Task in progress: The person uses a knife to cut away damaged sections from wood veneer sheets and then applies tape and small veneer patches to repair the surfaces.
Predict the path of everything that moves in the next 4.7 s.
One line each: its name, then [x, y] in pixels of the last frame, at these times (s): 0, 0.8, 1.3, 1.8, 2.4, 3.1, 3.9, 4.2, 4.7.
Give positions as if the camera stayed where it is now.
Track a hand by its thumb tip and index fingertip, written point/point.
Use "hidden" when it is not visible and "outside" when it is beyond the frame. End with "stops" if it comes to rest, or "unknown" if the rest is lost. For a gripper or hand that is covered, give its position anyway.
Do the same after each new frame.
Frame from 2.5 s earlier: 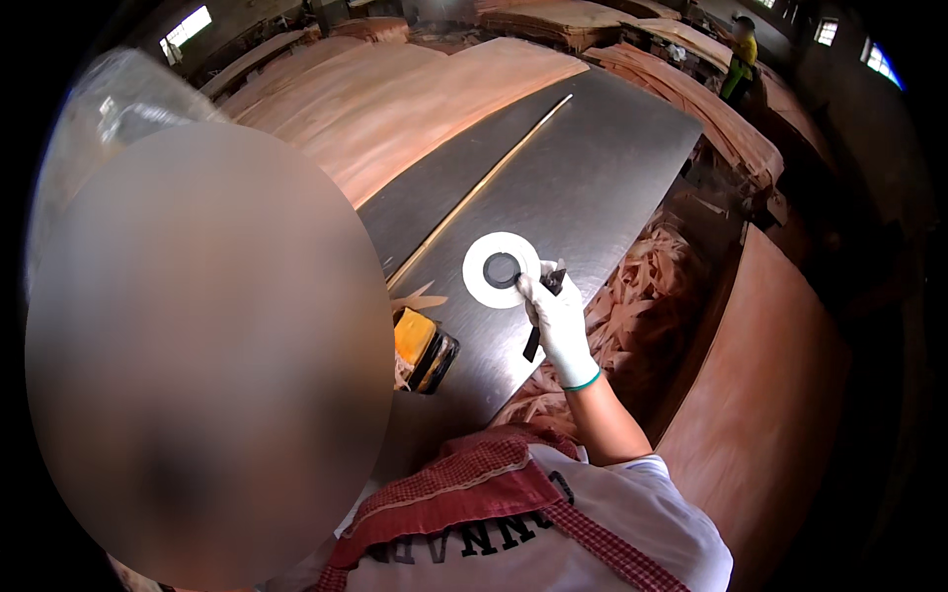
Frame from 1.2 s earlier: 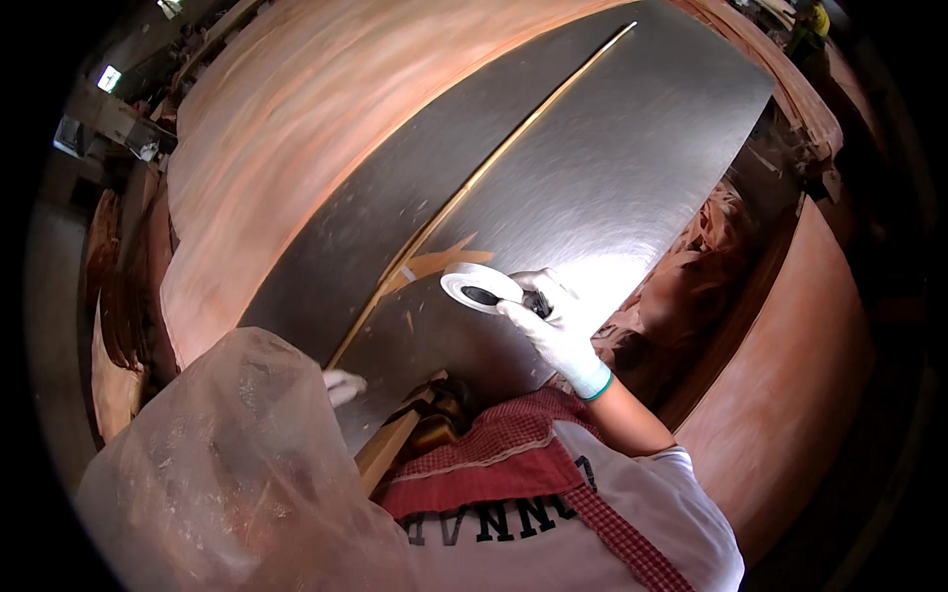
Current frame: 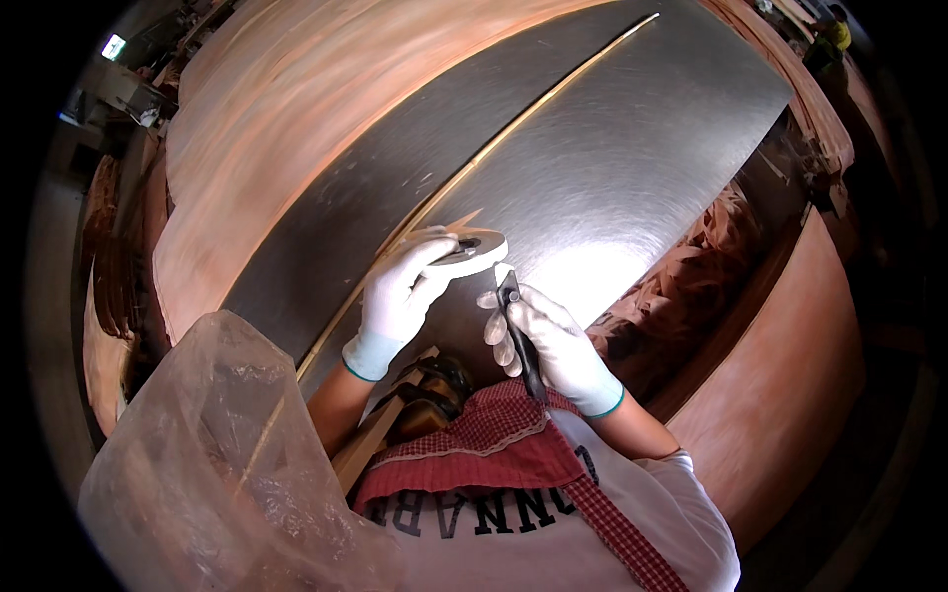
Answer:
white tape roll: [462, 253] [466, 293] [459, 297] [435, 313] [426, 334] [424, 350] [436, 354] [440, 348] [436, 317]
black-handled knife: [520, 332] [535, 279] [530, 289] [528, 309] [519, 352] [499, 352] [503, 361] [506, 361] [516, 301]
left hand: [443, 268]/[449, 240] [457, 297]/[452, 282] [455, 306]/[452, 290] [426, 299]/[439, 282] [428, 319]/[440, 310] [439, 328]/[446, 326] [449, 340]/[453, 337] [450, 339]/[453, 328] [439, 312]/[441, 295]
right hand: [521, 303]/[489, 303] [504, 282]/[511, 262] [501, 293]/[510, 277] [523, 317]/[506, 306] [496, 346]/[482, 351] [487, 354]/[477, 374] [500, 356]/[494, 383] [507, 348]/[499, 373] [481, 314]/[484, 300]

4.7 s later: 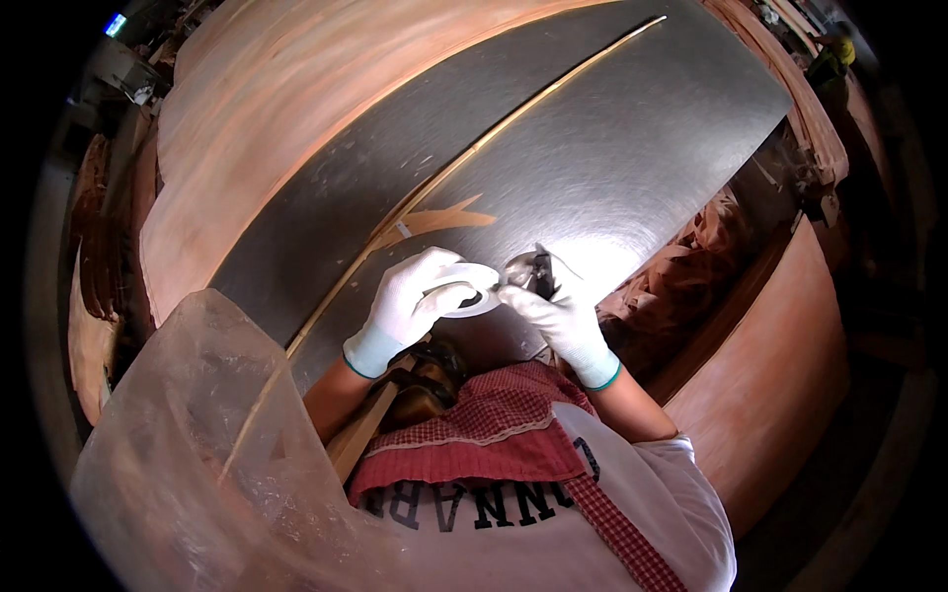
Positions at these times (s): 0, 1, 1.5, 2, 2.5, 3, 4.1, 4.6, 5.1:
white tape roll: [461, 290] [456, 295] [454, 283] [452, 286] [450, 292] [459, 277] [432, 245] [426, 253] [408, 245]
black-handled knife: [544, 277] [521, 277] [545, 275] [526, 289] [506, 297] [549, 264] [477, 243] [490, 241] [541, 255]
left hand: [466, 284]/[468, 267] [471, 306]/[468, 280] [461, 293]/[459, 265] [463, 298]/[470, 274] [464, 303]/[469, 284] [452, 293]/[455, 269] [426, 261]/[416, 244] [421, 271]/[413, 249] [392, 247]/[387, 219]
right hand: [507, 288]/[510, 274] [505, 293]/[505, 293] [519, 292]/[524, 288] [499, 291]/[508, 274] [499, 304]/[498, 282] [536, 271]/[525, 271] [474, 267]/[486, 264] [466, 245]/[475, 232] [542, 227]/[536, 223]

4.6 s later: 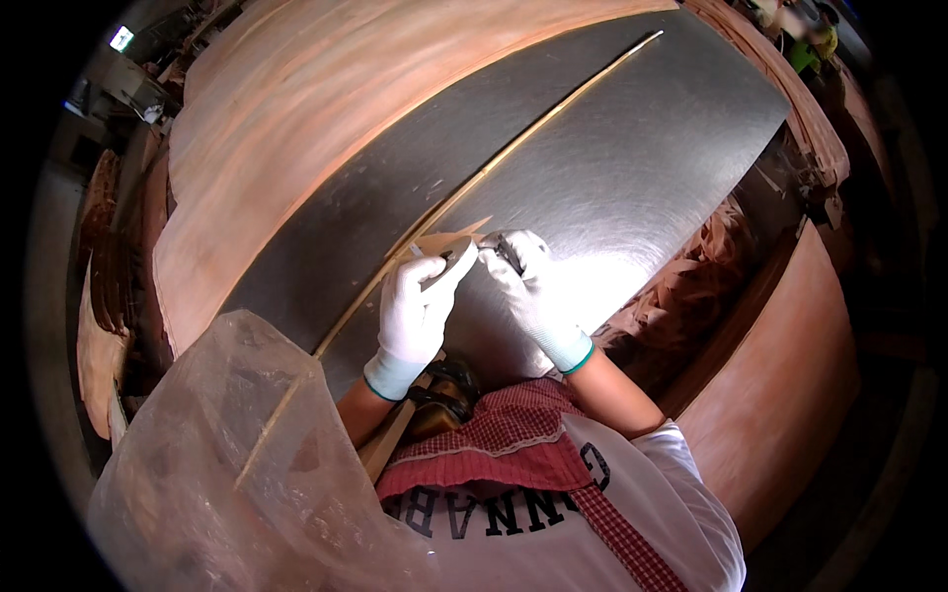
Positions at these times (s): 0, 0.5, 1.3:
white tape roll: [450, 269] [433, 262] [354, 229]
black-handled knife: [510, 258] [556, 270] [696, 339]
left hand: [445, 286]/[437, 265] [419, 264]/[413, 238] [337, 237]/[342, 223]
right hand: [488, 262]/[496, 249] [556, 243]/[550, 240] [711, 325]/[706, 332]

